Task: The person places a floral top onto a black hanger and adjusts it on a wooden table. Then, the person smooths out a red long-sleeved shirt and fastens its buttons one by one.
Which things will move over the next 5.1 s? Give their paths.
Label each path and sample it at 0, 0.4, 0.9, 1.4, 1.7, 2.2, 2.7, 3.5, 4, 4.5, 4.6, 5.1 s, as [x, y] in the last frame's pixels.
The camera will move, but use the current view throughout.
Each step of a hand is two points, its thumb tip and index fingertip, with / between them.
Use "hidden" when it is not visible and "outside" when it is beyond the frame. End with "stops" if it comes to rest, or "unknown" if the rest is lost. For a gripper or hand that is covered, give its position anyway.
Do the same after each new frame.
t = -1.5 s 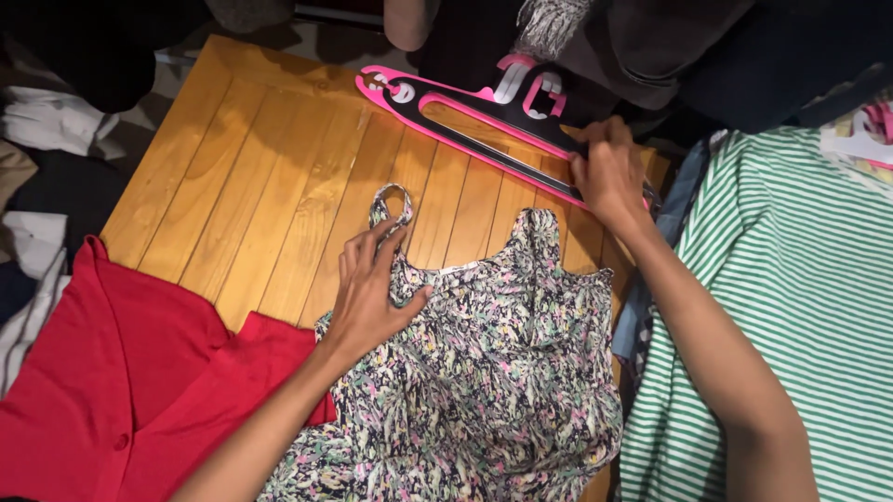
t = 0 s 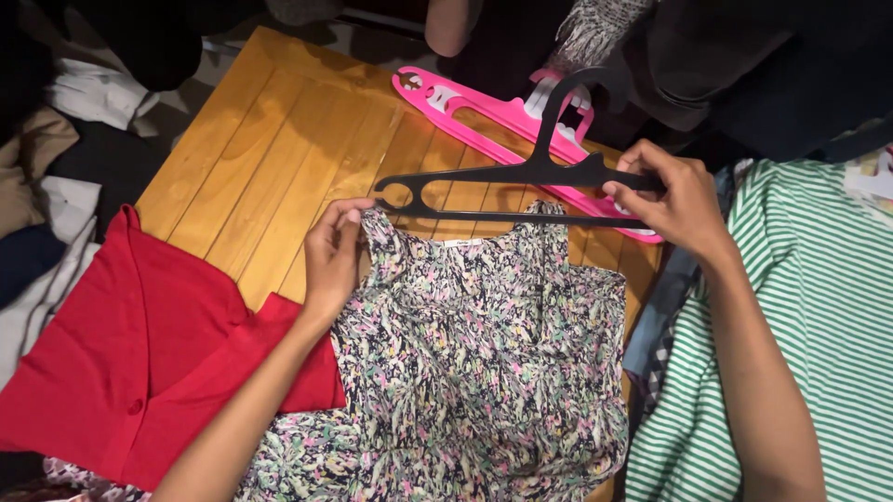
floral sleeveless top: [477, 379] [476, 378] [477, 376] [479, 376] [481, 374] [483, 372] [480, 376] [477, 368] [478, 359] stops
black plastic hanger: [537, 173] [537, 179] [525, 192] [532, 180] [527, 185] [510, 205] [452, 152] [420, 164] [422, 175] [427, 177] [428, 175] [436, 184]
left hand: [354, 215]/[373, 202] [372, 222]/[345, 192] [389, 235]/[386, 226] [385, 234]/[380, 227] [377, 232]/[333, 182] [402, 243]/[394, 246] [361, 213]/[354, 224] [338, 208]/[327, 225] [333, 209]/[315, 227] [338, 210]/[321, 227] [337, 210]/[321, 227] [344, 213]/[326, 233]
right hand: [612, 190]/[621, 176] [609, 192]/[618, 178] [595, 197]/[603, 184] [600, 189]/[610, 178] [593, 191]/[604, 178] [576, 202]/[591, 185] [559, 238]/[558, 218] [620, 183]/[609, 166] [637, 173]/[627, 150] [624, 182]/[622, 158] [624, 182]/[624, 158] [605, 187]/[609, 161]

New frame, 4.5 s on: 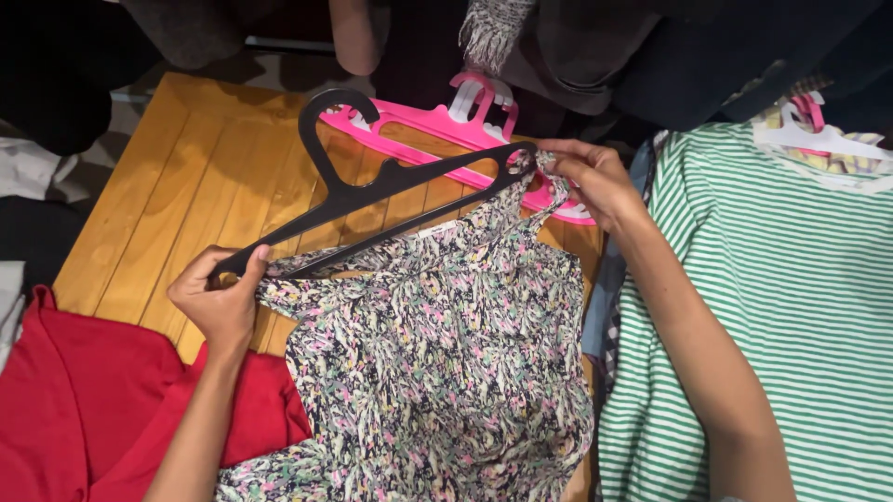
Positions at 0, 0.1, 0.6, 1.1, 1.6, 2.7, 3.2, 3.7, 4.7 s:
floral sleeveless top: [435, 365] [438, 365] [438, 364] [435, 364] [427, 372] [468, 351] [462, 352] [462, 339] outside
black plastic hanger: [352, 197] [352, 196] [361, 203] [340, 185] [311, 164] [292, 155] [269, 156] [310, 166] outside
left hand: [268, 244]/[254, 264] [268, 244]/[253, 265] [274, 247]/[259, 270] [257, 242]/[248, 264] [242, 228]/[231, 249] [210, 227]/[208, 255] [192, 231]/[189, 256] [211, 234]/[202, 259] [763, 436]/[710, 407]
right hand: [550, 169]/[545, 146] [549, 169]/[547, 146] [532, 178]/[532, 151] [522, 170]/[534, 137] [470, 262]/[465, 245] [565, 370]/[562, 372] outside/[520, 385] [610, 436]/[577, 396] outside

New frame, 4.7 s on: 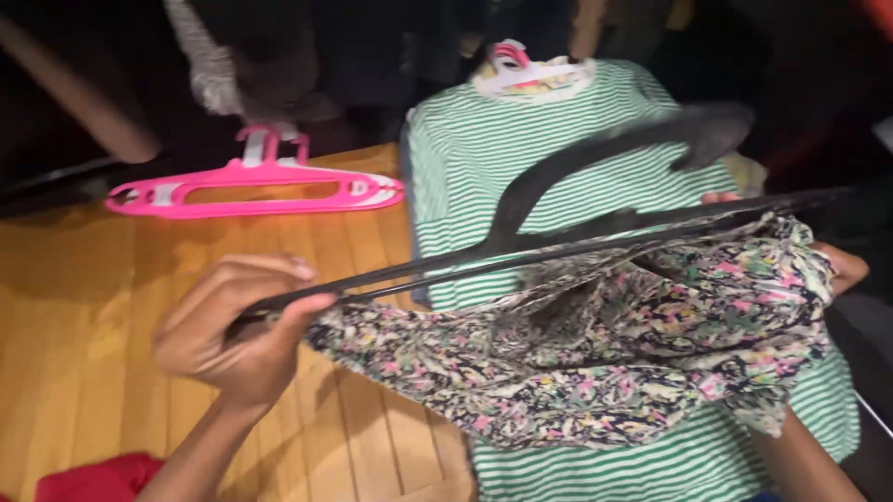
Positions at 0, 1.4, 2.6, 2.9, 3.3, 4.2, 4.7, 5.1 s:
floral sleeveless top: [614, 349] [587, 170] [633, 170] [599, 238] [601, 267] [607, 269] [623, 278] [600, 281]
black plastic hanger: [509, 247] [528, 77] [511, 77] stops
left hand: [335, 289]/[305, 287] [462, 106]/[447, 93] [551, 234]/[587, 256] [543, 268]/[568, 270] [541, 311]/[553, 302] [561, 317]/[552, 302] [517, 282]/[541, 282] [567, 348]/[489, 328]
right hand: [682, 218]/[727, 227] [665, 69]/[671, 56] [733, 142]/[716, 97] [734, 331]/[736, 233] [755, 312]/[755, 291] [740, 290]/[739, 279] [816, 266]/[773, 243] [764, 310]/[749, 305]

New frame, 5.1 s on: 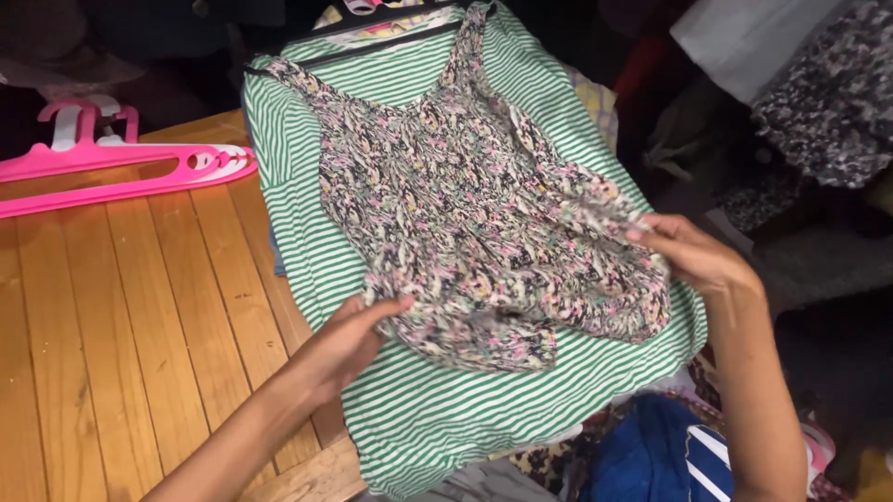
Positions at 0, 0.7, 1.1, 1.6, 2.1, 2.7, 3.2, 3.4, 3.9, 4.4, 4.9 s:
floral sleeveless top: [481, 230] [518, 284] [512, 285] [491, 267] [465, 228] [453, 190] [447, 196] [445, 200] [283, 237] stops
left hand: [411, 301]/[358, 295] [387, 390]/[370, 348] [393, 404]/[345, 439] [368, 236]/[353, 181] [346, 203]/[324, 183] [352, 102]/[309, 77] [352, 91]/[309, 68] [333, 86]/[303, 73] [268, 174]/[233, 142] [127, 268]/[70, 232] outside
right hand: [631, 236]/[619, 233] [728, 240]/[703, 202] [672, 299]/[691, 309] [557, 166]/[553, 135] [563, 132]/[572, 124] [452, 81]/[468, 42] [460, 67]/[476, 26] [467, 69]/[477, 46] [384, 126]/[379, 94] [278, 201]/[261, 162] [158, 333]/[130, 296]

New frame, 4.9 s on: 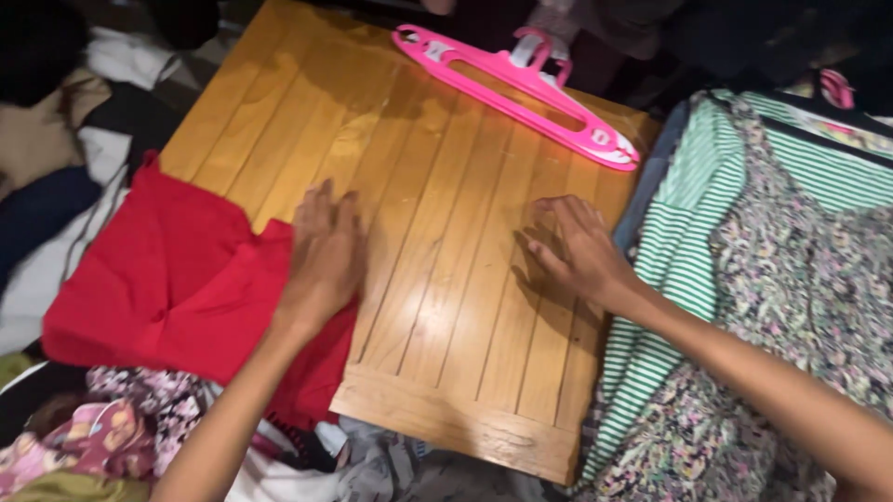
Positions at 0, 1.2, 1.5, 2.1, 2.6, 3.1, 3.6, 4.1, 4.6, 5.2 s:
red long-sleeved button shirt: [188, 293] [304, 245] [312, 237] [330, 236] [336, 236] [366, 226] [389, 207] [435, 242] [458, 253] [457, 258]
left hand: [362, 238]/[352, 196] [463, 184]/[437, 140] [472, 161]/[446, 120] [321, 271]/[322, 215] [371, 278]/[388, 235] [425, 177]/[427, 141] [443, 135]/[421, 103] [434, 149]/[419, 129] [486, 253]/[496, 225] [174, 221]/[156, 174]
right hand: [533, 247]/[536, 208] [416, 297]/[411, 279] [402, 317]/[384, 303] [472, 241]/[466, 230] [384, 342]/[412, 244] [451, 199]/[452, 160] [427, 300]/[439, 272] [562, 266]/[526, 234] [530, 271]/[550, 272] [480, 201]/[485, 153]

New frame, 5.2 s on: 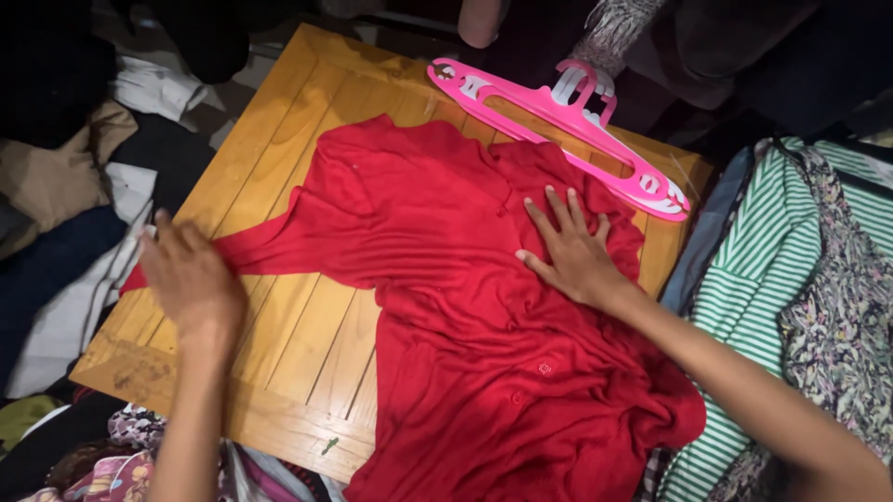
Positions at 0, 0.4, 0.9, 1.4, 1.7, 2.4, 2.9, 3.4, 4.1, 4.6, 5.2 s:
red long-sleeved button shirt: [488, 300] [496, 301] [512, 310] [481, 306] [474, 306] [492, 291] [501, 298] stops
left hand: [200, 270]/[183, 221] [349, 233]/[337, 228] [504, 248]/[470, 201] [437, 294]/[415, 230] [451, 225]/[445, 181] [448, 167]/[420, 121] [501, 301]/[501, 273] [500, 245]/[501, 242] [508, 249]/[506, 248] [507, 248]/[498, 251] [511, 251]/[512, 243]
right hand: [520, 253]/[526, 200] [521, 255]/[540, 206] [541, 233]/[543, 213] [530, 248]/[540, 207] [566, 224]/[568, 169] [608, 170]/[621, 120] [545, 316]/[542, 270] [516, 258]/[514, 241] [525, 245]/[517, 238] stops

